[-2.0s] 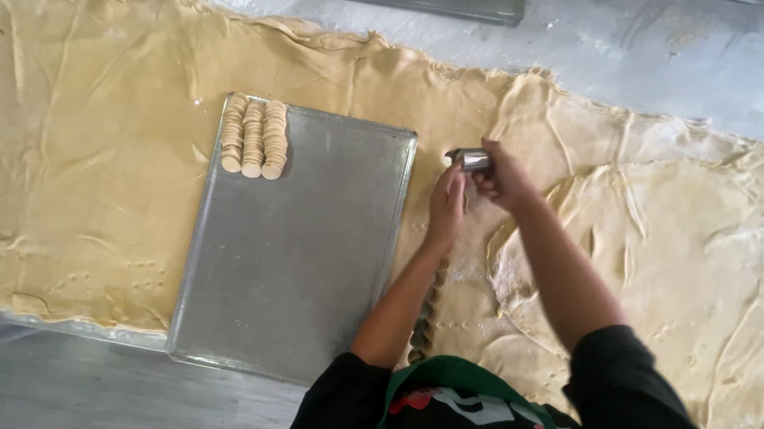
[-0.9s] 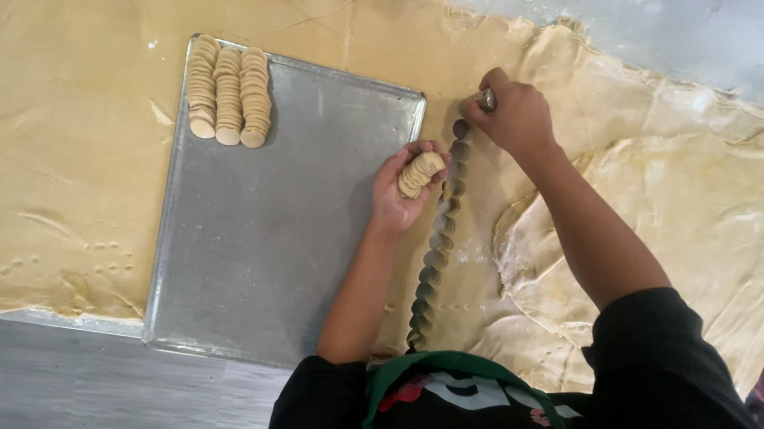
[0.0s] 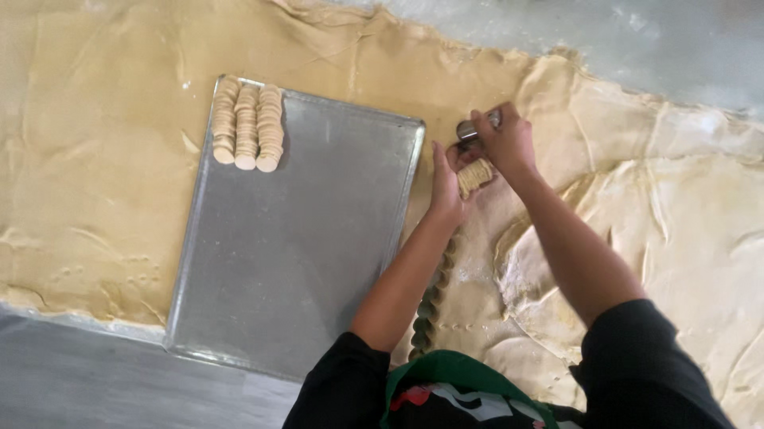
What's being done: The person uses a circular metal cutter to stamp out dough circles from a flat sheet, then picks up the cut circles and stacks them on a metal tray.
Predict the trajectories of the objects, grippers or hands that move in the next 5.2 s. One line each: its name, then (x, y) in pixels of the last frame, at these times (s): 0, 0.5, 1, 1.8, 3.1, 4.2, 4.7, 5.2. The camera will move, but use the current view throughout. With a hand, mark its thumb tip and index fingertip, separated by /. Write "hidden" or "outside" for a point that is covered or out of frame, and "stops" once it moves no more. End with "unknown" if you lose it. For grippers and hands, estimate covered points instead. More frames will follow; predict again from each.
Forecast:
cylindrical metal cutter: (477, 126) (489, 123) (489, 113) (467, 114) (536, 76) (478, 75) (476, 70) (509, 86)
stack of dough circles: (474, 176) (456, 171) (421, 181) (450, 170) (453, 151) (452, 125) (463, 126) (439, 146)
left hand: (439, 148)/(473, 144) (455, 149)/(467, 124) (399, 160)/(427, 142) (433, 139)/(454, 140) (411, 116)/(460, 105) (436, 97)/(459, 99) (437, 77)/(469, 81) (394, 110)/(459, 93)
right hand: (473, 120)/(483, 125) (495, 105)/(513, 102) (479, 110)/(500, 96) (455, 107)/(474, 104) (546, 45)/(547, 52) (466, 76)/(483, 71) (483, 52)/(485, 70) (518, 67)/(535, 53)

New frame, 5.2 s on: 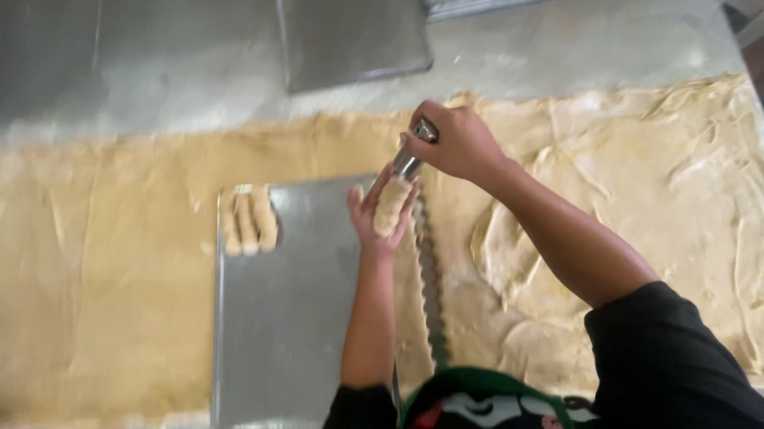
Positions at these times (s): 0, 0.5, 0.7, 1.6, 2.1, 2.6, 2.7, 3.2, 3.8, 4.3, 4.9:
cylindrical metal cutter: (414, 149) (417, 240) (404, 256) (413, 267) (553, 268) (559, 268) (550, 261) (486, 172) (454, 160) (424, 152) (513, 335)
stack of dough circles: (390, 206) (390, 248) (375, 247) (330, 245) (289, 205) stops
stack of dough circles: hidden hidden hidden hidden hidden hidden hidden hidden (372, 220) (355, 225) (466, 286)
single dough circle: (350, 193) (350, 193) (350, 193) (350, 193) (350, 193) (414, 206) (426, 208) hidden hidden hidden hidden
left hand: (349, 188)/(393, 166) (356, 227)/(394, 215) (343, 235)/(373, 218) (295, 238)/(324, 218) (339, 195)/(324, 174) (382, 204)/(382, 195) (412, 219)/(411, 211) (424, 244)/(423, 245) (367, 214)/(371, 208) (349, 207)/(352, 203) (465, 297)/(466, 287)
right hand: (413, 135)/(425, 125) (418, 212)/(404, 208) (401, 242)/(392, 220) (413, 259)/(404, 229) (565, 253)/(554, 235) (573, 255)/(558, 242) (566, 250)/(552, 238) (499, 165)/(493, 167) (429, 144)/(429, 139) (395, 150)/(397, 144) (488, 305)/(486, 291)

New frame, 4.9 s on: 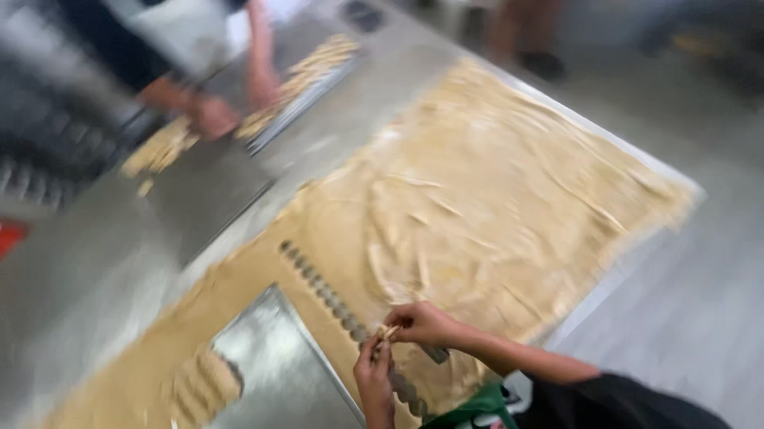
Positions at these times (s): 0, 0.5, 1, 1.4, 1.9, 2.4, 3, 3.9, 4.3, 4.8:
cylindrical metal cutter: (432, 348) (440, 354) (449, 360) (455, 365) (416, 308) (378, 254) (283, 255) (289, 249) (287, 229) (268, 220)
stack of dough circles: (382, 337) (375, 382) (371, 400) (389, 389) (420, 372) (355, 366) (303, 366) (323, 259) (296, 274) (291, 275)
left hand: (386, 347)/(384, 338) (386, 370)/(383, 372) (382, 386)/(377, 381) (385, 381)/(380, 365) (391, 354)/(394, 335) (339, 362)/(347, 355) (287, 366)/(295, 348) (289, 267)/(300, 248) (278, 264)/(288, 252) (278, 273)/(280, 269)
right hand: (393, 342)/(386, 332) (407, 372)/(396, 364) (400, 377)/(393, 367) (416, 369)/(409, 359) (428, 370)/(413, 368) (371, 237)/(365, 230) (277, 261)/(279, 247) (283, 254)/(289, 239) (278, 221)/(289, 226) (258, 219)/(271, 213)

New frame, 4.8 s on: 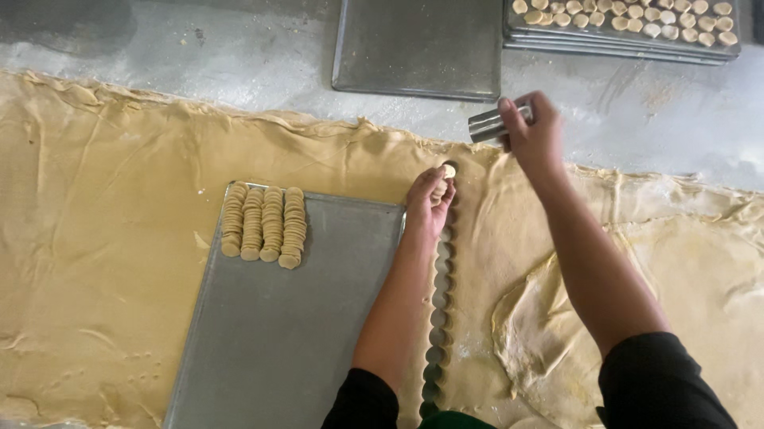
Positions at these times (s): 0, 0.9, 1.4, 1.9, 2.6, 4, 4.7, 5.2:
cylindrical metal cutter: (498, 122) (449, 151) (462, 161) (478, 255) (439, 394) (493, 350) (500, 346) (516, 391)
stack of dough circles: (442, 185) (443, 199) (463, 203) (437, 275) (398, 398) hidden (393, 384) (411, 397)
rectangular metal tray: (286, 334) (286, 334) (286, 334) (286, 334) (286, 334) (390, 309) (392, 281) (340, 337)
left hand: (434, 171)/(438, 169) (437, 175)/(447, 176) (442, 167)/(450, 161) (428, 251)/(442, 247) (389, 388)/(399, 372) (401, 376)/(398, 363) (383, 384)/(389, 356) (405, 386)/(418, 379)
right hand: (494, 112)/(506, 117) (437, 154)/(447, 135) (466, 146)/(470, 164) (479, 243)/(489, 228) (419, 396)/(417, 385) (476, 319)/(474, 307) (476, 321)/(476, 328) (479, 363)/(477, 346)

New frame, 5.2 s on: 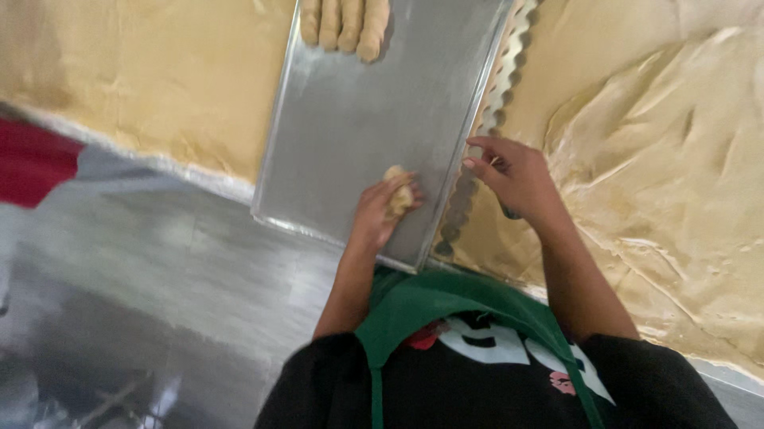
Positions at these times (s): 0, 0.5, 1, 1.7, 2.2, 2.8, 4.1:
cylindrical metal cutter: (506, 195) (482, 218) (466, 204) (562, 230) (463, 256) (461, 260) (514, 202)
stack of dough circles: (399, 192) (415, 224) (347, 277) (362, 265) (348, 288) (386, 313) (438, 228)
left hand: (394, 180)/(410, 177) (414, 208)/(425, 199) (346, 261)/(349, 256) (365, 243)/(363, 243) (341, 275)/(352, 264) (374, 281)/(402, 278) (433, 214)/(442, 194)
right hand: (474, 162)/(477, 146) (456, 190)/(462, 190) (453, 172)/(448, 160) (571, 216)/(549, 211) (454, 260)/(472, 245) (452, 249)/(466, 248) (509, 203)/(519, 189)

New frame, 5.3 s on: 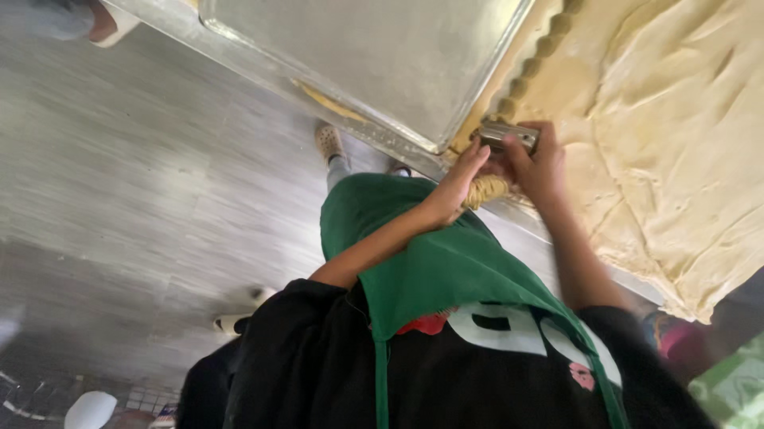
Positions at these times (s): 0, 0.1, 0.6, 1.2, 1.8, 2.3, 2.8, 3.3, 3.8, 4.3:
cylindrical metal cutter: (509, 137) (505, 143) (583, 132) (523, 148) (497, 146) (657, 120) (593, 115) (619, 88) (758, 101) (667, 88)
stack of dough circles: (483, 191) (482, 192) (485, 153) (448, 142) (476, 199) (515, 155) (530, 96) outside outside hidden
left hand: (482, 159)/(491, 147) (490, 159)/(494, 137) (457, 115)/(513, 115) (414, 110)/(471, 101) (479, 161)/(490, 160) (517, 109)/(556, 123) (496, 41)/(561, 49) outside outside (458, 75)/(468, 52)
right hand: (508, 139)/(517, 129) (527, 126)/(516, 133) (585, 124)/(608, 117) (510, 149)/(533, 138) (496, 160)/(507, 137) (662, 105)/(657, 108) (641, 75)/(608, 49) (665, 67)/(638, 36) outside (686, 87)/(672, 92)

